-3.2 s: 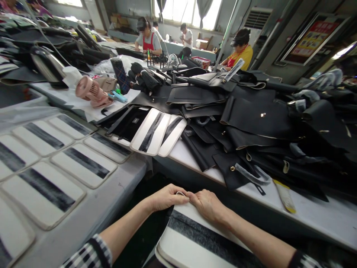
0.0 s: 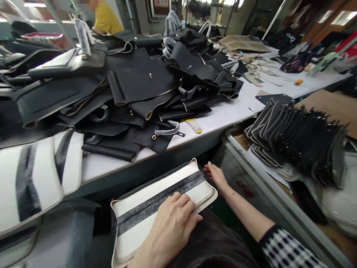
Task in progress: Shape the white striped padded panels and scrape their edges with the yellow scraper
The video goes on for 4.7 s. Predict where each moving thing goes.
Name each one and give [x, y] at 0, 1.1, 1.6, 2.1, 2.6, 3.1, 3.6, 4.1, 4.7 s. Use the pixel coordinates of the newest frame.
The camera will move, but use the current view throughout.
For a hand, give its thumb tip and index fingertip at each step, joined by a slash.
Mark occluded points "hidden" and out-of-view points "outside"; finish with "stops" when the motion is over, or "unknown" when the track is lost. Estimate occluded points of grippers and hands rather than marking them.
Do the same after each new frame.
black bag with white striped padded panel: [159, 203] [147, 202] [145, 204] [144, 201] [150, 197] [161, 196] [166, 193] [171, 188] [173, 187]
left hand: [198, 214]/[195, 218] [184, 203]/[180, 213] [181, 204]/[178, 214] [180, 197]/[177, 207] [181, 195]/[180, 203] [182, 211]/[184, 212] [183, 204]/[185, 211] [179, 212]/[182, 212] [168, 216]/[168, 218]

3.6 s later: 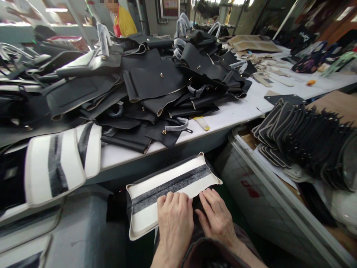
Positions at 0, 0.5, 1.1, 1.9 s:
black bag with white striped padded panel: [172, 188] [177, 184] [178, 183] [182, 181]
left hand: [188, 199]/[189, 206] [183, 206]/[187, 206] [173, 209]/[173, 211] [161, 219]/[160, 220]
right hand: [201, 210]/[200, 194] [197, 212]/[195, 196] [191, 218]/[188, 201] [180, 227]/[175, 209]

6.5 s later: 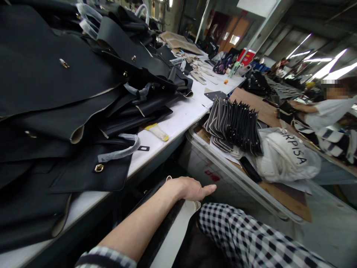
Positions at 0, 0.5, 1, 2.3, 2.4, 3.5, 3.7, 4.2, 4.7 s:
black bag with white striped padded panel: [165, 227] [175, 207] hidden [136, 236] [136, 236] [144, 235] [145, 235] [152, 231] [156, 229]
yellow scraper: [158, 132] [158, 132] [156, 132] [208, 222] [206, 221] [201, 228] stops
left hand: [218, 190]/[202, 206] [215, 195]/[198, 199] unknown

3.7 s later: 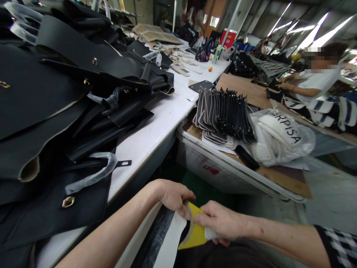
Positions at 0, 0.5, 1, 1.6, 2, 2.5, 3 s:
black bag with white striped padded panel: [152, 246] [158, 239] [162, 236] [162, 237] [159, 239] [152, 242] [139, 246]
yellow scraper: [205, 232] [202, 235] [203, 232] [200, 233] [198, 234] [187, 240] [175, 255]
left hand: [187, 224]/[196, 199] [191, 220]/[200, 195] [192, 216]/[202, 192] [196, 221]/[203, 193] [191, 216]/[201, 196] [188, 210]/[191, 204] [177, 206]/[179, 200]
right hand: [194, 218]/[201, 234] [193, 215]/[199, 233] [195, 211]/[203, 232] [193, 211]/[199, 235] [191, 212]/[198, 237] [183, 216]/[184, 238] [166, 231]/[171, 260]

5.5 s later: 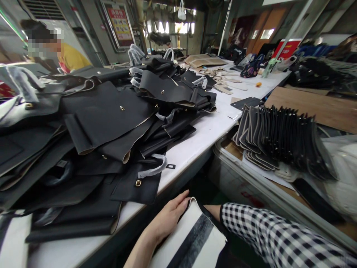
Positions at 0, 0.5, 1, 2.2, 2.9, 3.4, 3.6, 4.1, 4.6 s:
black bag with white striped padded panel: [187, 249] [191, 254] [185, 246] [189, 252] [188, 252] [187, 251] [186, 250] [181, 256] [178, 254]
yellow scraper: hidden hidden hidden [195, 191] [196, 192] [197, 194] [198, 195] [203, 200] [207, 198]
left hand: [190, 200]/[191, 193] [194, 199]/[197, 194] [194, 201]/[193, 190] [194, 209]/[194, 198] [193, 206]/[192, 207] [192, 205]/[192, 203] [191, 205]/[192, 205] [194, 203]/[192, 212] [191, 198]/[192, 201]

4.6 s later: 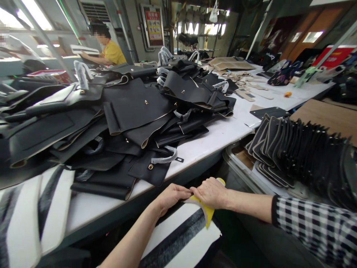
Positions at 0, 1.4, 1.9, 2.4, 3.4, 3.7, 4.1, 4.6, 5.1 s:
black bag with white striped padded panel: [172, 242] hidden hidden [199, 222] [193, 228] [194, 226] [197, 223] [196, 216] [193, 220]
yellow scraper: [209, 201] [158, 199] [151, 215] [149, 217] [150, 217] [152, 215] [156, 212] [168, 208] [177, 200]
right hand: [191, 190]/[200, 196] [136, 203]/[153, 199] [127, 237]/[145, 218] [126, 242]/[146, 221] [128, 243]/[147, 222] [129, 240]/[148, 221] [134, 233]/[153, 217] [145, 216]/[162, 209] [156, 197]/[171, 198]

